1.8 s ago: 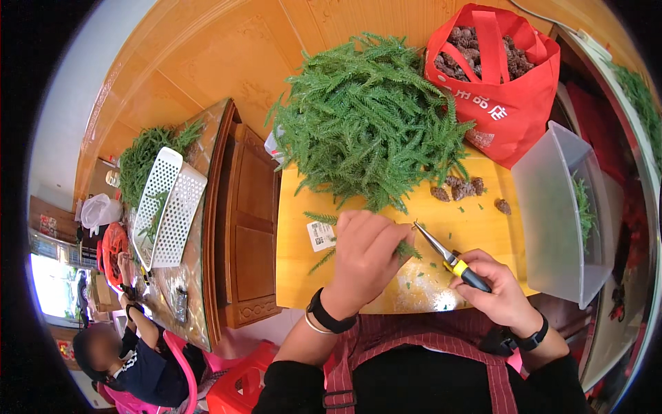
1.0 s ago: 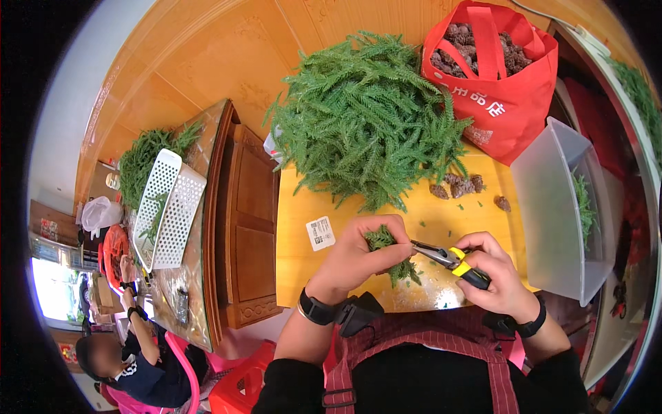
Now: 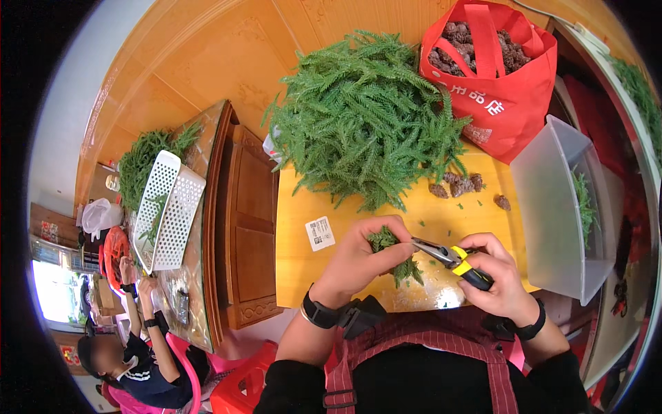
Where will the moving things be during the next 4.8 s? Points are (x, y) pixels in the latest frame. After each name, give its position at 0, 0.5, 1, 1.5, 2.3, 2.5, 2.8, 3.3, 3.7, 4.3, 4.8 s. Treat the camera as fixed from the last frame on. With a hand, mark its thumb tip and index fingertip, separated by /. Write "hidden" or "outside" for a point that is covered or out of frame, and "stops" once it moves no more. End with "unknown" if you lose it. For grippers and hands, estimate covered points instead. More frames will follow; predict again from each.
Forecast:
yellow and black pliers: (457, 261) (452, 259) (445, 253) (445, 254) (467, 254) (471, 262) (467, 269) (467, 272) (470, 282) (468, 304) (470, 291)
green sprig with pine cone: (394, 254) (399, 248) (404, 250) (406, 251) (413, 254) (412, 255) (410, 257) (409, 256) (413, 249) (419, 260) (410, 255)
left hand: (410, 250)/(406, 247) (417, 239)/(413, 241) (425, 243)/(421, 248) (426, 246)/(421, 248) (413, 255)/(415, 238) (413, 262)/(415, 245) (412, 265)/(415, 250) (410, 265)/(412, 251) (408, 259)/(413, 250) (409, 275)/(420, 266) (396, 269)/(412, 259)
right hand: (462, 284)/(463, 270) (458, 291)/(455, 282) (446, 286)/(447, 278) (442, 283)/(447, 275) (472, 284)/(472, 272) (475, 292)/(483, 277) (473, 299)/(473, 276) (467, 301)/(478, 281) (474, 312)/(475, 297) (486, 324)/(462, 329) (488, 323)/(472, 313)

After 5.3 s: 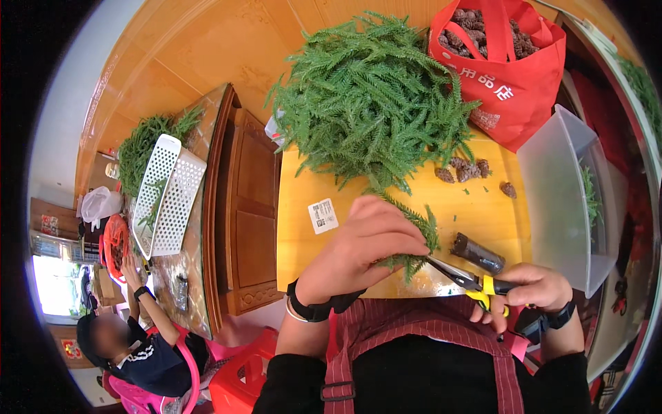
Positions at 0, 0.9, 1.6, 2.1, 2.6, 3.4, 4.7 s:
yellow and black pliers: (481, 286) (475, 243) (479, 249) (475, 246) (476, 250) (482, 250) (483, 248)
left hand: (391, 258)/(416, 246) (412, 242)/(413, 226) (420, 244)/(422, 231) (417, 247)/(419, 232) (419, 248)/(424, 237) (406, 252)/(419, 244) (412, 251)/(421, 244)
right hand: (507, 299)/(488, 311) (473, 272)/(485, 255) (475, 271)/(495, 261) (470, 277)/(484, 256) (470, 279)/(486, 261) (476, 270)/(488, 251) (477, 266)/(492, 251)

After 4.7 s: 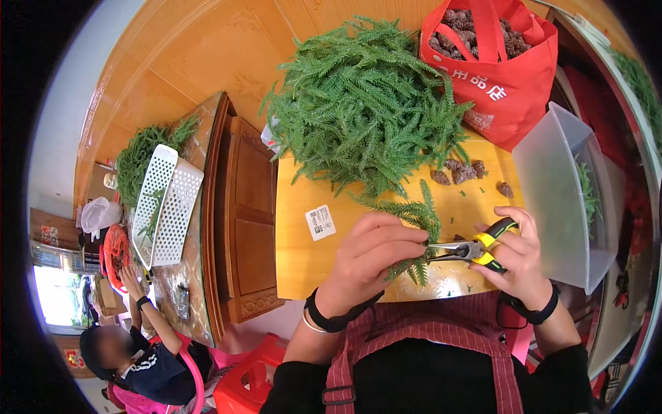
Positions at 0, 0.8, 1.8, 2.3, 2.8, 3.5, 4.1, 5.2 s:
yellow and black pliers: (481, 249) (500, 224) (476, 248) (477, 247) (467, 213) (460, 210) stops
green sprig with pine cone: (418, 234) (405, 232) (407, 243) (413, 241) (417, 235) (523, 244) (598, 204) (598, 204)
left hand: (410, 254)/(418, 247) (402, 241)/(404, 230) (414, 257)/(405, 234) (411, 240)/(405, 221) (398, 213)/(402, 203) (464, 260)/(467, 222) (370, 194)/(369, 175) (448, 225)/(443, 180)
right hand: (475, 267)/(490, 251) (485, 261)/(497, 239) (476, 279)/(489, 259) (480, 281)/(483, 267) (476, 235)/(486, 226) (559, 251)/(560, 222) (480, 202)/(476, 178) (485, 201)/(472, 221)

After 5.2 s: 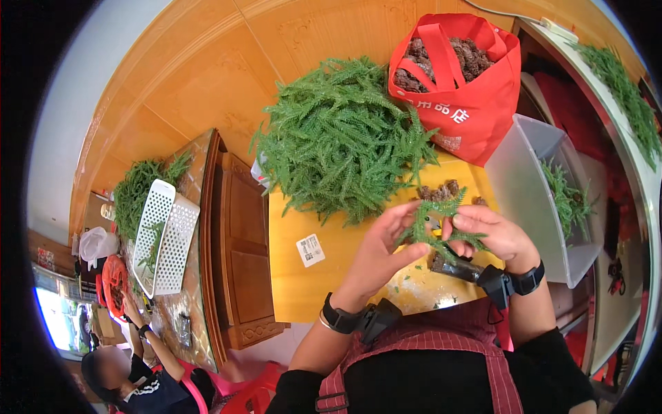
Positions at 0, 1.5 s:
green sprig: (437, 228) (415, 237)
left hand: (423, 243)/(415, 203) (411, 246)/(411, 229)
right hand: (455, 218)/(445, 237) (439, 234)/(439, 233)

